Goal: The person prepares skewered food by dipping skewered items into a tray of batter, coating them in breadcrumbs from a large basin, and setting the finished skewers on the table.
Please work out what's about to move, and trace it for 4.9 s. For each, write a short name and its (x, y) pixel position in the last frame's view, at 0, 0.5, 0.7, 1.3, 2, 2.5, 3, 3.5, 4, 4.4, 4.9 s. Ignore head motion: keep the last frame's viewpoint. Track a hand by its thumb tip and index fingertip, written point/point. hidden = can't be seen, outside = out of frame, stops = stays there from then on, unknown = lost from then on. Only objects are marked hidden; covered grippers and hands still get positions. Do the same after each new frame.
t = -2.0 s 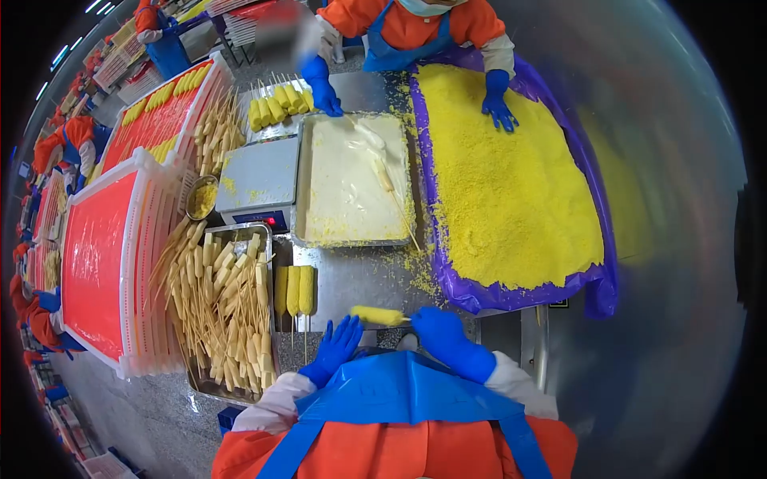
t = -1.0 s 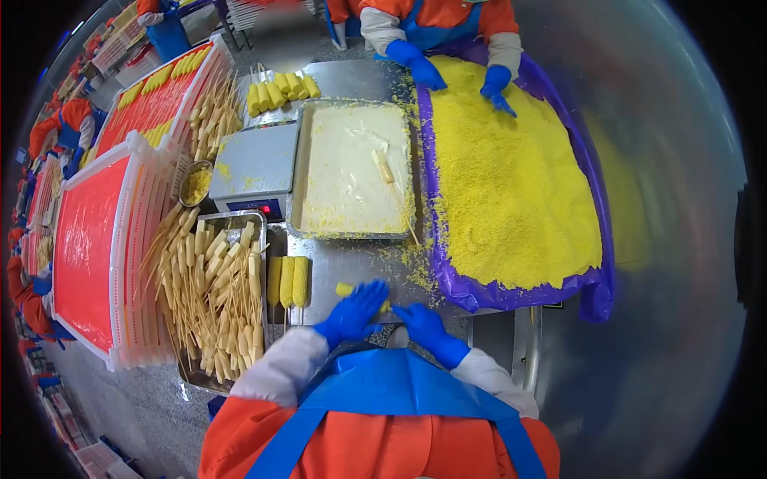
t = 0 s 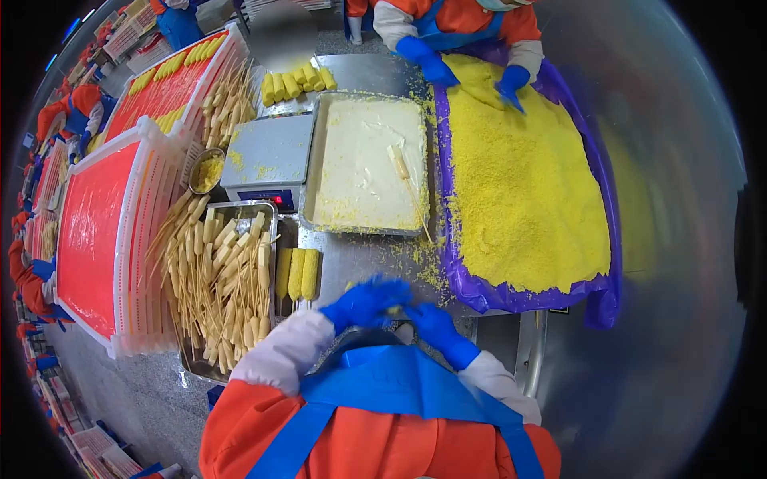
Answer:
breaded skewer: (379, 304) (383, 304) (410, 286) (356, 310) (342, 252) (327, 259) (322, 274) (321, 282) (337, 284) (333, 286) (348, 274)
left hand: (393, 322)/(409, 290) (356, 342)/(352, 315) (370, 290)/(352, 258) (354, 346)/(355, 322) (288, 268)/(332, 246) (292, 270)/(329, 247) (284, 301)/(323, 265) (289, 297)/(333, 270) (309, 286)/(348, 267) (301, 284)/(337, 264) (316, 283)/(281, 260)
right hand: (417, 318)/(405, 308) (421, 321)/(415, 316) (433, 308)/(435, 306) (398, 323)/(390, 315) (379, 303)/(376, 295) (377, 313)/(373, 300) (373, 324)/(371, 312) (371, 330)/(368, 320) (380, 322)/(379, 314) (371, 317)/(369, 309) (327, 330)/(328, 323)

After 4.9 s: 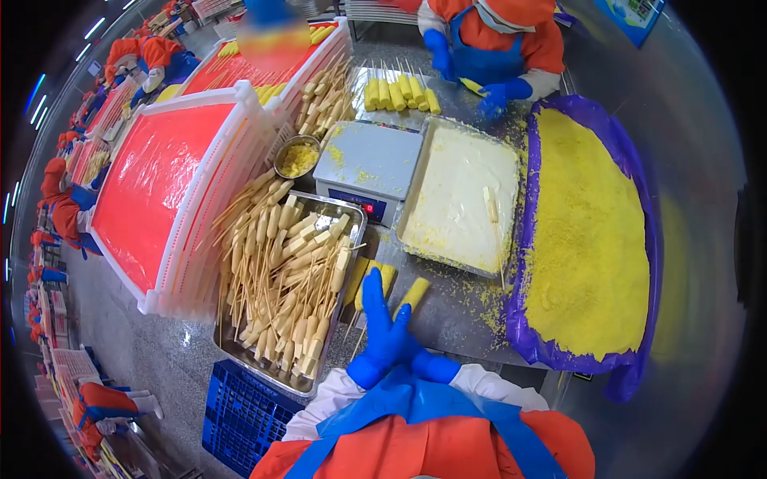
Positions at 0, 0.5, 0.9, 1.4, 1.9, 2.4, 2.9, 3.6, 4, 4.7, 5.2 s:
breaded skewer: (412, 297) (396, 296) stops
food skewer: (491, 205) (492, 204) (499, 201) (507, 210) (537, 244) (597, 296) (596, 329) (595, 331) (603, 322) (611, 302) (598, 342)
food skewer: hidden hidden (278, 168) (431, 222) (464, 232) stops
left hand: (405, 304)/(374, 273) (262, 204)/(257, 205) (279, 250)/(281, 249) (429, 297)/(435, 296) (462, 300)/(474, 303) (554, 340)/(551, 345) (604, 296)/(611, 275) (602, 333)/(616, 315) (609, 341)/(624, 321) (605, 277)/(601, 251) (601, 350)/(615, 338)
right hand: (382, 346)/(383, 339) (506, 279)/(513, 274) (518, 261)/(521, 253) (520, 265)/(516, 266) (539, 309)/(535, 307) (606, 337)/(606, 338) (610, 353)/(609, 355) (599, 355)/(599, 353) (602, 347)/(600, 347) (613, 336)/(611, 336) (602, 355)/(599, 355)

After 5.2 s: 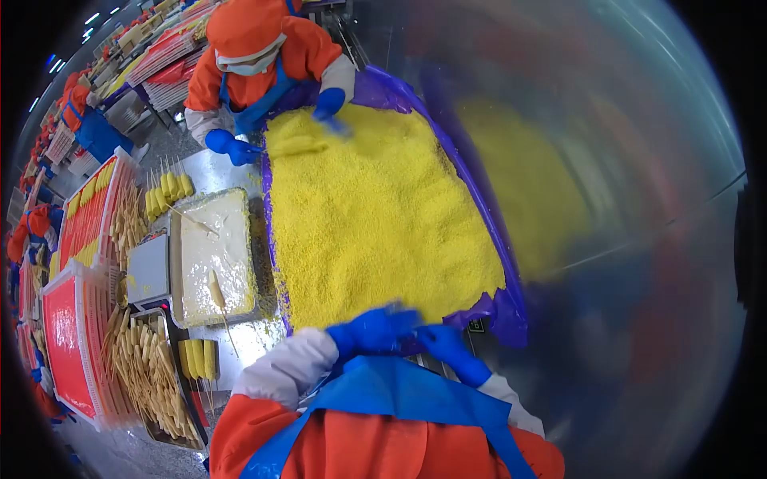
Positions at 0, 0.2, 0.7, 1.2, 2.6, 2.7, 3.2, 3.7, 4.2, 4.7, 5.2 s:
food skewer: (383, 326) (390, 293) (380, 306) (388, 309) (375, 291) (357, 279) (224, 302) (150, 277) (150, 277) (159, 298) (222, 308)
left hand: (405, 328)/(421, 305) (403, 271)/(407, 239) (358, 285)/(361, 262) (410, 321)/(422, 291) (333, 248)/(348, 234) (307, 248)/(333, 231) (200, 321)/(213, 302) (212, 298)/(235, 288) (212, 294)/(238, 289) (143, 320)/(157, 300) (193, 305)/(217, 294)
right hand: (419, 329)/(421, 328) (419, 318)/(421, 315) (421, 322)/(423, 320) (422, 325)/(425, 325) (404, 307)/(405, 305) (389, 308)/(389, 305) (253, 325)/(254, 317) (175, 294)/(170, 276) (276, 279)/(277, 257) (174, 307)/(179, 306) (244, 334)/(248, 313)

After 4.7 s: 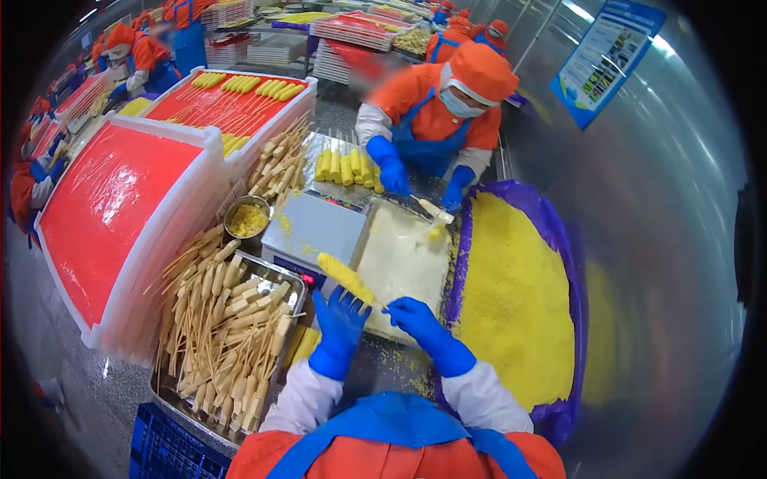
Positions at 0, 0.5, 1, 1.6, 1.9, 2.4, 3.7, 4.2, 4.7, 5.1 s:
food skewer: (345, 278) (456, 338) (465, 339) (416, 361) (395, 366) (398, 381) (394, 401) (396, 382) (371, 392) (361, 396)
left hand: (322, 290)/(353, 281) (444, 324)/(475, 328) (445, 338)/(485, 342) (396, 359)/(437, 352) (375, 358)/(409, 357) (421, 403)/(446, 384) (355, 422)/(367, 401) (424, 387)/(446, 370) (387, 415)/(402, 390) (358, 423)/(372, 404)
right hand: (388, 306)/(386, 306) (483, 370)/(496, 355) (479, 396)/(475, 391) (435, 412)/(434, 406) (417, 417)/(418, 411) (422, 415)/(422, 405) (428, 422)/(426, 413) (417, 407)/(416, 401) (410, 417)/(402, 403) (401, 421)/(393, 408)

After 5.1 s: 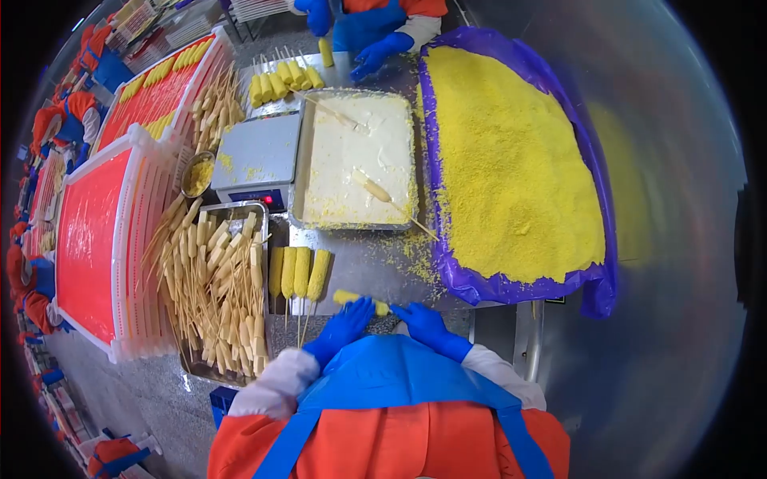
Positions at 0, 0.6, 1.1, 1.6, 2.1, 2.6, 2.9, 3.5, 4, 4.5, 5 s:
food skewer: (361, 302) (383, 273) (362, 287) (381, 284) (339, 260) (343, 272) (350, 273) (329, 278) stops
food skewer: (374, 188) (374, 188) (374, 188) (374, 188) (374, 188) (374, 188) (374, 188) (374, 188) (383, 173) (380, 173) (390, 177)
left hand: (365, 333)/(371, 308) (402, 244)/(409, 214) (383, 305)/(388, 273) (330, 318)/(307, 288) (304, 265)/(345, 241) (313, 278)/(350, 249) (312, 283)/(334, 258) (315, 309)/(306, 302) (294, 300)/(292, 300) (197, 254)/(196, 257) (214, 240)/(211, 229)
right hand: (410, 320)/(395, 306) (414, 294)/(414, 291) (406, 303)/(398, 293) (402, 293)/(400, 292) (379, 300)/(376, 293) (389, 301)/(386, 292) (368, 310)/(365, 304) (382, 260)/(387, 250) (428, 208)/(430, 206) (411, 211)/(413, 209) (413, 221)/(416, 217)

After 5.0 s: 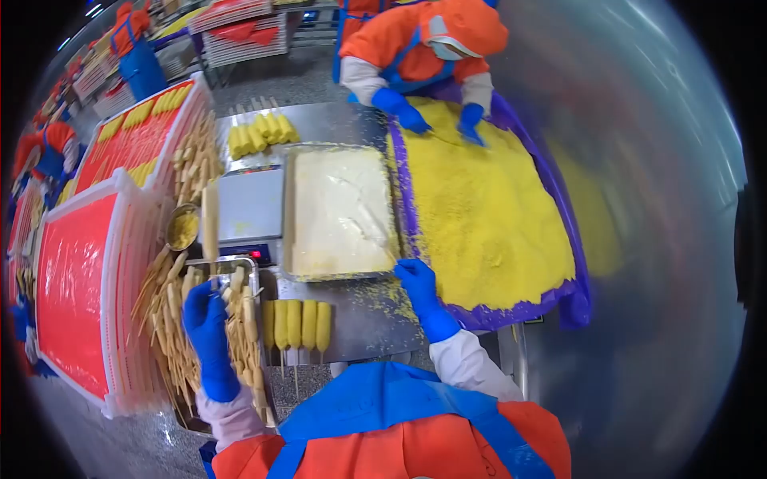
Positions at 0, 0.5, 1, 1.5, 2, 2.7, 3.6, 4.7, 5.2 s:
food skewer: (373, 228) (510, 265) (512, 275) (516, 286) (521, 266) (516, 267) (518, 273) (519, 273) (498, 238)
food skewer: (210, 222) (326, 229) stops
left hand: (216, 295)/(213, 283) (467, 276)/(472, 266) (518, 249)/(516, 231) (528, 286)/(537, 266) (537, 273)/(547, 253) (512, 245)/(505, 225) (532, 278)/(542, 257) (544, 255)/(552, 232) (480, 213)/(487, 197)
right hand: (398, 267)/(399, 262) (535, 279)/(536, 277) (536, 281)/(537, 283) (536, 290)/(534, 289) (536, 288)/(535, 287) (540, 285)/(538, 286) (533, 291)/(532, 290) (537, 292)/(535, 291) (522, 273)/(517, 269)

